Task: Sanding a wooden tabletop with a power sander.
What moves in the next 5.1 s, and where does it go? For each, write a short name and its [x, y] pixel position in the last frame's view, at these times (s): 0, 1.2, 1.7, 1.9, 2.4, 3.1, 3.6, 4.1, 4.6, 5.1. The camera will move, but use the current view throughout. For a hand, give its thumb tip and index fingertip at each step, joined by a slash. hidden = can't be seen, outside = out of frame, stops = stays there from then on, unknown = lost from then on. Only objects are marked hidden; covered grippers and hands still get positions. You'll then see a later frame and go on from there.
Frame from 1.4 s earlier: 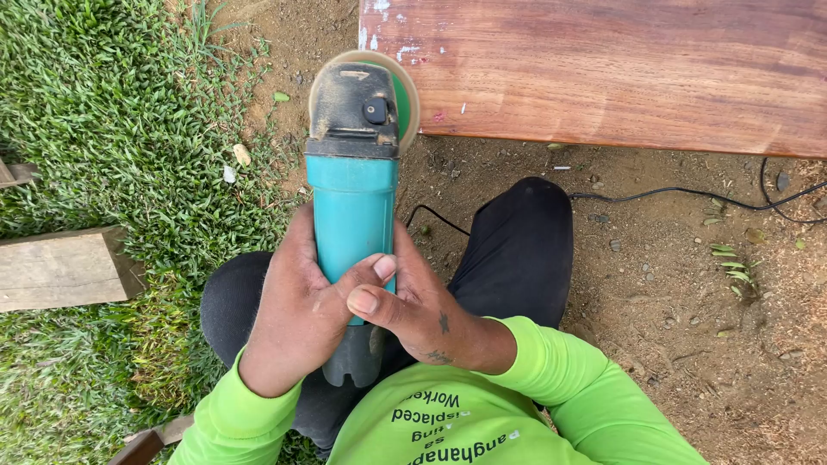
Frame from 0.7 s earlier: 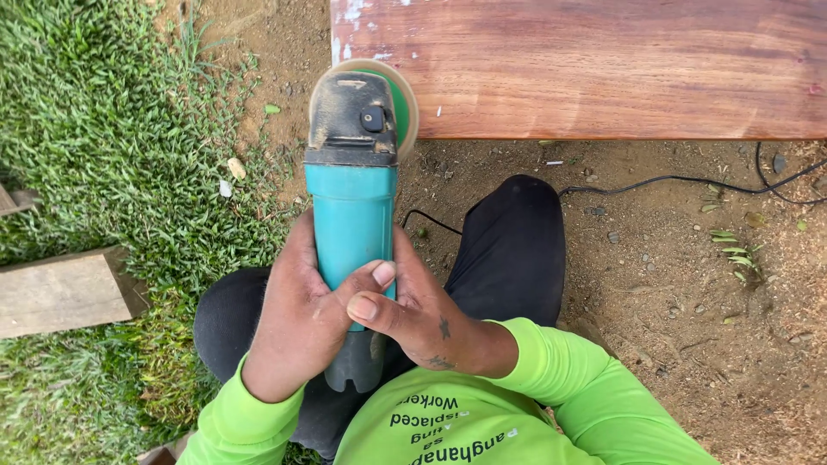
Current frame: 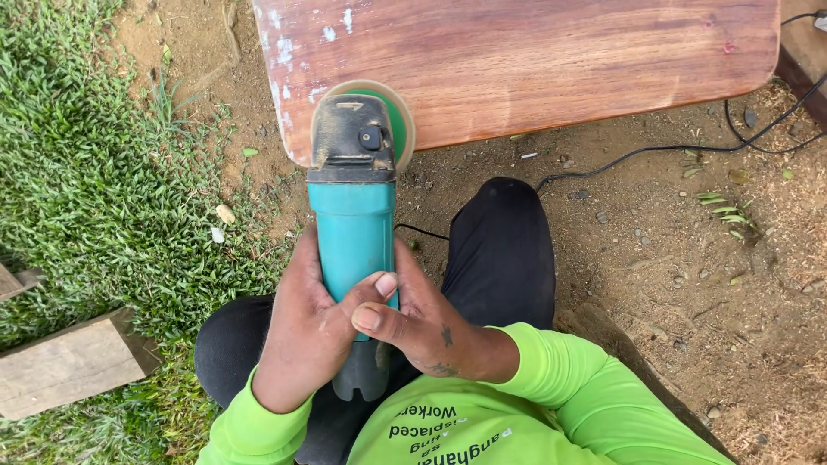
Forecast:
teal power sander: [354, 230] [487, 183] [541, 173] [519, 163] [594, 142] [632, 125] [706, 112] [712, 103] [733, 99] [730, 91]
left hand: [386, 279]/[364, 230] [512, 234]/[487, 195] [559, 220]/[531, 182] [539, 213]/[514, 174] [615, 190]/[585, 155] [649, 173]/[612, 147] [722, 162]/[679, 132] [727, 155]/[676, 131] [750, 151]/[702, 123] [752, 143]/[708, 113]
right hand: [362, 314]/[347, 245] [498, 262]/[469, 196] [557, 244]/[518, 181] [535, 231]/[497, 174] [593, 206]/[557, 166] [629, 184]/[596, 147] [706, 172]/[661, 135] [705, 162]/[664, 143] [723, 156]/[674, 142] [726, 150]/[675, 113]

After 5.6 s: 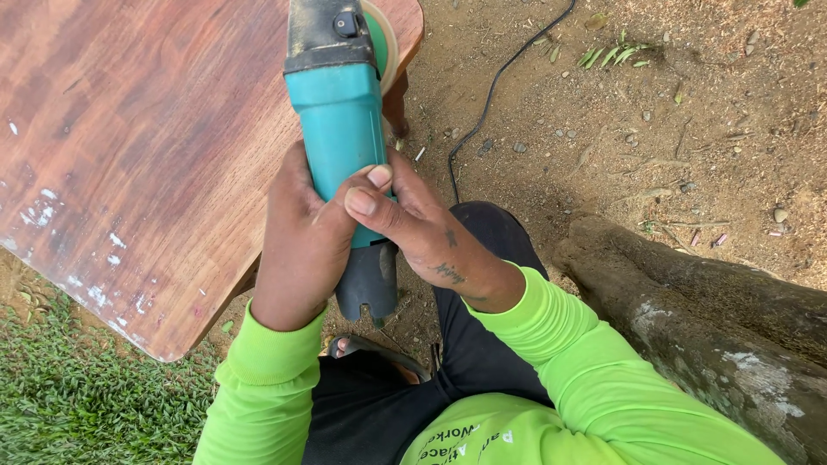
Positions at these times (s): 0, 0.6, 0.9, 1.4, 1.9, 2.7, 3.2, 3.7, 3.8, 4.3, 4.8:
teal power sander: [341, 127] [340, 116] [370, 110] [125, 355] outside outside outside outside outside outside outside
left hand: [377, 172]/[355, 140] [379, 160]/[358, 132] [404, 169]/[376, 133] [228, 397]/[191, 335] outside outside outside outside outside outside outside
right hand: [360, 196]/[342, 169] [362, 177]/[337, 142] [386, 193]/[367, 139] outside/[207, 339] [242, 383]/[215, 298] [193, 333]/[146, 293] [298, 208]/[283, 164] outside outside outside outside

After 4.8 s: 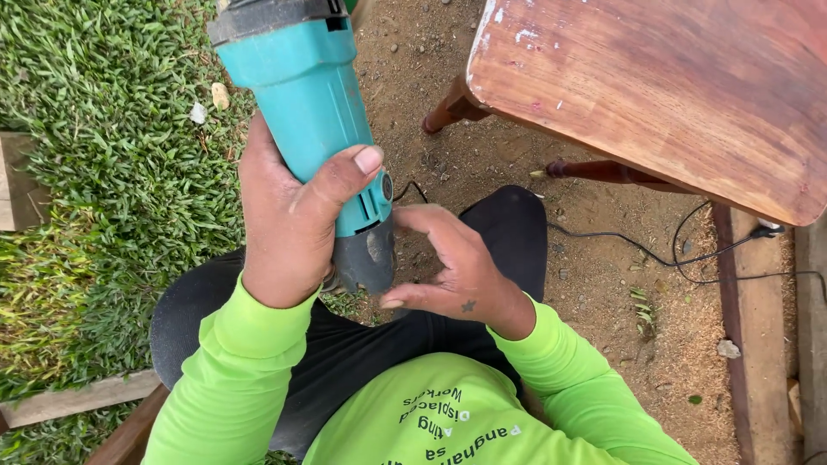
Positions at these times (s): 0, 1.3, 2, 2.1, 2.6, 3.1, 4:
teal power sander: [310, 103] [297, 15] [315, 30] [313, 33] [292, 1] [257, 18] outside
small reddish wooden table: [672, 71] [672, 71] [672, 71] [672, 71] [672, 71] outside [749, 91]
left hand: [367, 154]/[329, 106] [358, 92]/[326, 52] [373, 102]/[337, 45] [372, 101]/[333, 55] [360, 71]/[316, 15] [332, 79]/[286, 17] [401, 60]/[366, 1]
right hand: [382, 308]/[390, 216] [787, 22]/outside [714, 101]/[774, 37] [765, 90]/outside [499, 165]/[509, 90] [504, 139]/[484, 131] [614, 224]/[606, 208]

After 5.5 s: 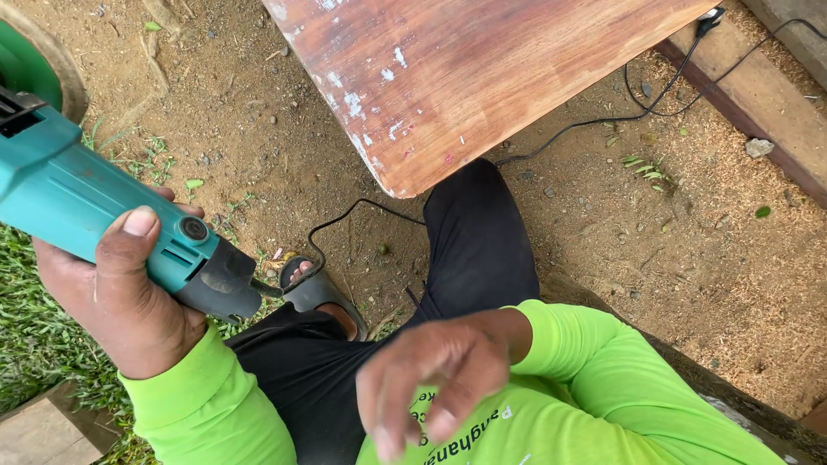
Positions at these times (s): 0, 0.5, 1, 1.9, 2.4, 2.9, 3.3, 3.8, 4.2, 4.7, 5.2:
teal power sander: [71, 194] [88, 194] [80, 201] [99, 183] [77, 155] [25, 180] outside outside outside outside outside
left hand: [138, 227]/[94, 187] [150, 228]/[93, 189] [149, 231]/[90, 193] [161, 214]/[113, 179] [160, 193]/[113, 155] [111, 204]/[57, 161] [54, 238]/[14, 208] [55, 231]/[20, 204] outside [42, 147]/[12, 126] [54, 129]/[17, 111]

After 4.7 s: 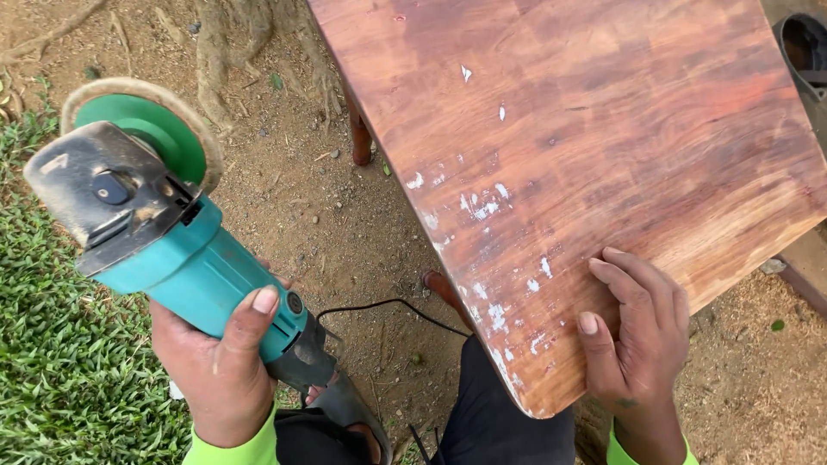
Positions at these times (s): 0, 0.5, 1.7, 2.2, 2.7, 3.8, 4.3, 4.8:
teal power sander: [187, 265] [203, 244] [174, 251] [130, 276] [349, 332] [381, 208] [539, 3] outside
left hand: [264, 292]/[217, 263] [281, 272]/[223, 246] [339, 310]/[198, 275] [349, 379]/[166, 307] [520, 449]/[369, 336] [623, 307]/[414, 212] [724, 65]/[560, 36] outside
right hand: [587, 308]/[601, 264] [559, 328]/[586, 242] [596, 28]/outside [471, 257]/[461, 193] outside outside/[582, 396] [726, 380]/[697, 174] [818, 357]/[630, 209]

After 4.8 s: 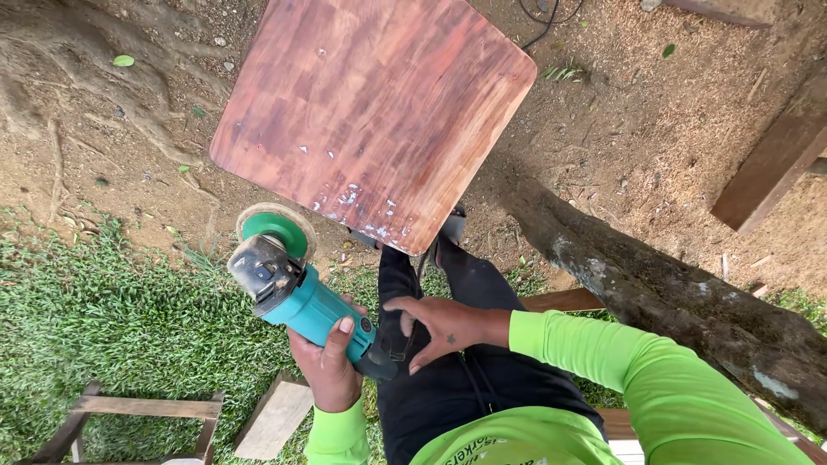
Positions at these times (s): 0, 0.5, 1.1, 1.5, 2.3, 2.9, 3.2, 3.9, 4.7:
teal power sander: [304, 301] [271, 297] [243, 249] [189, 207] [286, 173] [300, 95] [278, 99] [320, 138] [339, 137]
black power cord: [420, 269] [571, 230] [649, 150] [717, 3] outside [554, 17] stops
left hand: [348, 319]/[317, 294] [321, 313]/[286, 285] [300, 252]/[261, 238] [258, 193]/[213, 201] [340, 149]/[300, 176] [331, 71]/[308, 96] [305, 73]/[294, 93] [345, 110]/[328, 134] [367, 116]/[350, 137]
right hand: [414, 372]/[387, 310] [592, 228]/[585, 221] [668, 124]/[664, 121] outside outside [446, 103]/[380, 66] [417, 109]/[351, 75] [439, 144]/[378, 115] [458, 152]/[397, 116]

